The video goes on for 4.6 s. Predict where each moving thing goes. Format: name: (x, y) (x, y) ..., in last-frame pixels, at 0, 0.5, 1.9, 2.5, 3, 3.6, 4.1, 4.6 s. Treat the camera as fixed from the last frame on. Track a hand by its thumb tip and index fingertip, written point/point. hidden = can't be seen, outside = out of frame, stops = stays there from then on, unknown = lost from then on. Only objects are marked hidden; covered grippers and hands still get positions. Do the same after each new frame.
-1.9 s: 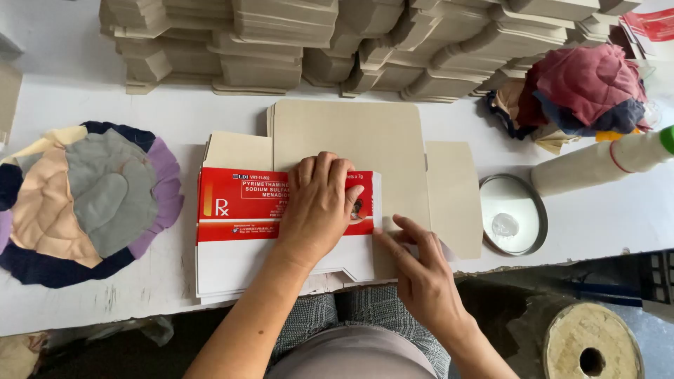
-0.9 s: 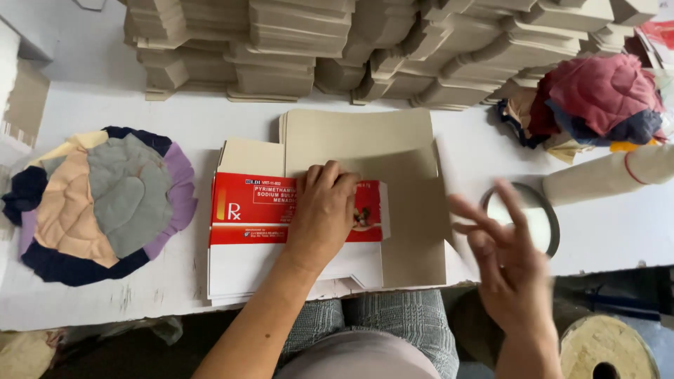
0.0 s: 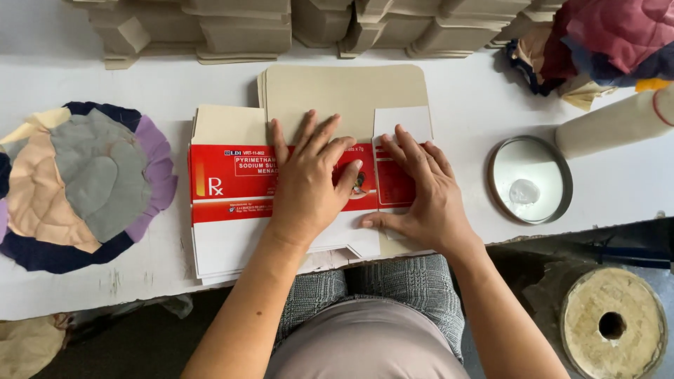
round multicolored patchwork rag: (80, 187) (80, 187) (298, 211) (321, 244) (126, 192) stops
red and white flat medicine carton: hidden hidden hidden hidden hidden outside (318, 170) (333, 170)
left hand: (358, 164)/(350, 142) (357, 164)/(349, 141) (363, 207)/(361, 175) (378, 273)/(373, 250) (372, 206)/(368, 167) (383, 212)/(368, 156) (336, 190)/(314, 139) (164, 140)/(180, 112)
right hand: (360, 229)/(400, 130) (366, 211)/(395, 131) (405, 182)/(403, 137) (402, 181)/(402, 137) (396, 184)/(394, 139) outside (427, 253)/(465, 188) (355, 223)/(395, 122)

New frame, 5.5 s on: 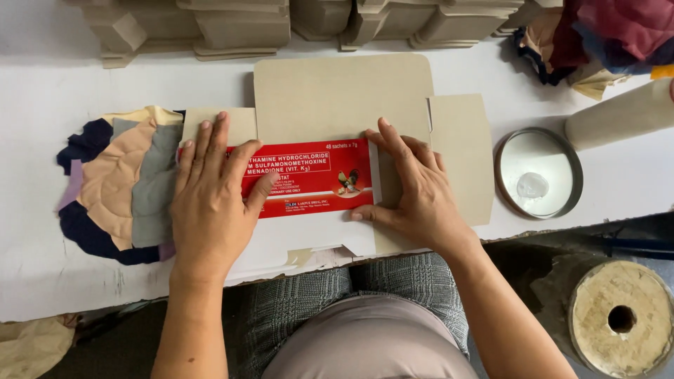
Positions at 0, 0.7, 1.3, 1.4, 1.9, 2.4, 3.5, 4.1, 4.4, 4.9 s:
red and white flat medicine carton: (329, 168) (318, 175) (320, 176) (321, 176) (334, 174) (330, 168) (320, 170) (314, 170) (312, 170) (309, 175)
left hand: (276, 175)/(253, 144) (348, 152)/(335, 144) (349, 153)/(336, 139) (351, 152)/(336, 140) (351, 156)/(341, 140) (348, 156)/(339, 140) (336, 160)/(337, 144) (350, 156)/(338, 137) (356, 160)/(339, 135) (380, 198)/(359, 147)
right hand: (351, 227)/(386, 120) (453, 205)/(488, 165) (500, 217)/(527, 191) (502, 217)/(523, 198) (394, 191)/(381, 154) (388, 184)/(367, 151) (454, 199)/(477, 135) (352, 232)/(390, 134) (350, 237)/(387, 132) (386, 180)/(382, 133)

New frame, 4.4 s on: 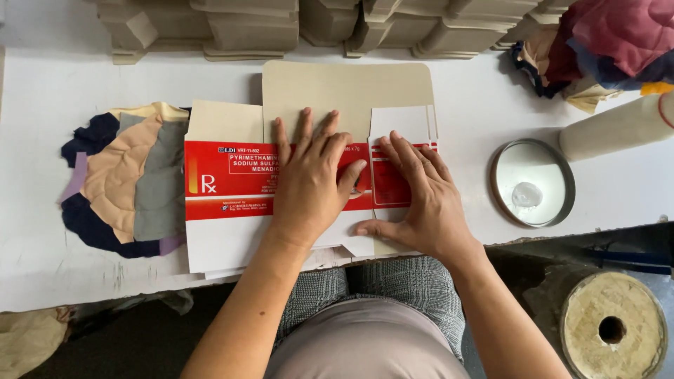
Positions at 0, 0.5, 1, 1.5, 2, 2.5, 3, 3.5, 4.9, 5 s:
red and white flat medicine carton: (318, 171) (318, 176) (313, 176) (190, 192) stops
red and white flat medicine carton: hidden hidden hidden outside (344, 166) (338, 169) (343, 164) (336, 178) (342, 174) (344, 175)
left hand: (362, 162)/(345, 138) (385, 199)/(366, 149) (374, 212)/(364, 143) (374, 213)/(355, 135) (267, 159)/(259, 117) (262, 153)/(259, 138) (274, 152)/(265, 117) (364, 159)/(354, 148) (362, 153)/(356, 144) (362, 152)/(357, 145)
right hand: (356, 237)/(394, 134) (392, 182)/(389, 136) (388, 176)/(401, 112) outside (375, 180)/(395, 115) (354, 228)/(385, 124) (353, 225)/(383, 123) (468, 202)/(509, 166) (401, 180)/(386, 150) (400, 177)/(385, 148)

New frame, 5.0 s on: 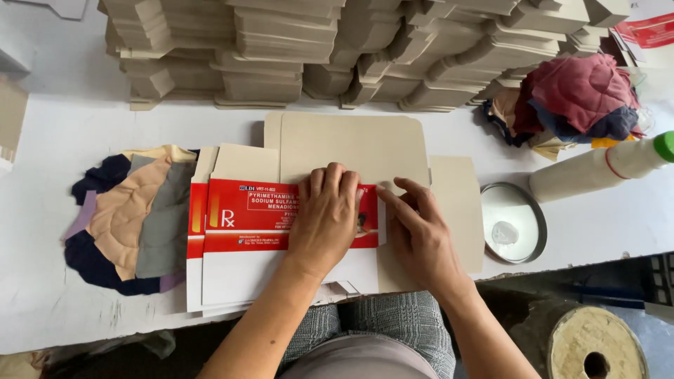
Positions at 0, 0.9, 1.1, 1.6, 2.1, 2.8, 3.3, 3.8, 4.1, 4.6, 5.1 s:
round multicolored patchwork rag: (133, 219) (133, 219) (133, 219) (133, 219) (133, 219) (120, 221) (270, 165) (324, 238) (327, 270) (115, 185) (140, 203)
red and white flat medicine carton: (341, 211) (343, 209) (344, 209) (327, 208) (334, 206) (334, 215) (346, 212) (342, 202) (340, 209) (335, 212) (332, 207)
left hand: (358, 190)/(353, 183) (363, 191)/(354, 185) (353, 193)/(355, 179) (351, 195)/(351, 183) (356, 192)/(353, 183) (163, 203)/(134, 167) (308, 180)/(305, 178) (379, 242)/(372, 194) (384, 285)/(372, 237) (172, 205)/(131, 139) (293, 203)/(270, 168)
right hand: (394, 214)/(380, 188) (412, 274)/(391, 251) (484, 228)/(506, 197) (387, 217)/(405, 174) (358, 265)/(402, 176) (379, 236)/(399, 182) (393, 226)/(404, 182) (406, 230)/(407, 182) (405, 225)/(401, 183) (364, 257)/(405, 180) (361, 257)/(398, 179)

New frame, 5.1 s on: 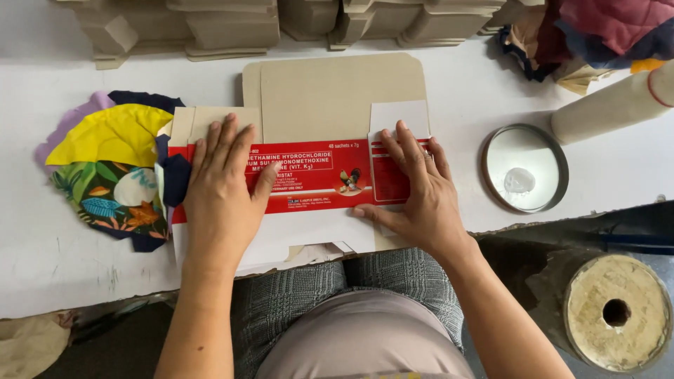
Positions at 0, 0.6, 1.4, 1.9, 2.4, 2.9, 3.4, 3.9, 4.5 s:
red and white flat medicine carton: (316, 166) (307, 173) (178, 197) stops
left hand: (275, 164)/(247, 127) (363, 194)/(355, 151) (361, 203)/(347, 145) (274, 169)/(267, 128) (247, 149)/(242, 126) (281, 171)/(269, 143) (336, 150)/(330, 121) (360, 154)/(351, 135) (360, 156)/(352, 134)
right hand: (353, 219)/(391, 131) (373, 190)/(388, 130) unknown

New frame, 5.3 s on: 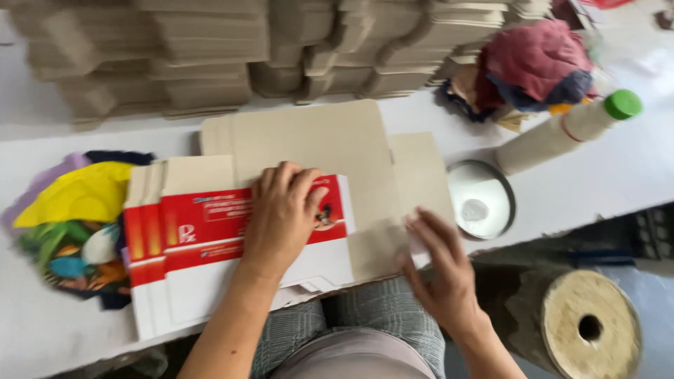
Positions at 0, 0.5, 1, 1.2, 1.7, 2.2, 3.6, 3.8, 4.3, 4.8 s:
round multicolored patchwork rag: (76, 226) (76, 226) (76, 226) (76, 226) (76, 226) (76, 226) (76, 226) (76, 226) (76, 226) (57, 222)
red and white flat medicine carton: (305, 208) (304, 209) (312, 208) (307, 208) (304, 206) (306, 207) (293, 207) stops
left hand: (328, 190)/(319, 175) (326, 190)/(318, 174) (329, 190)/(319, 174) (327, 191)/(319, 175) (324, 191)/(317, 175) (326, 191)/(318, 177) (315, 193)/(317, 182) (318, 191)/(318, 181) (316, 189)/(313, 177) (123, 223)/(88, 201)
right hand: (396, 258)/(407, 219) (458, 242)/(470, 212) (469, 225)/(485, 198) (398, 219)/(392, 186) (362, 208)/(338, 179) (382, 260)/(350, 230) (352, 216)/(359, 165) (333, 248)/(366, 162) (339, 239)/(359, 163) (361, 211)/(363, 165)

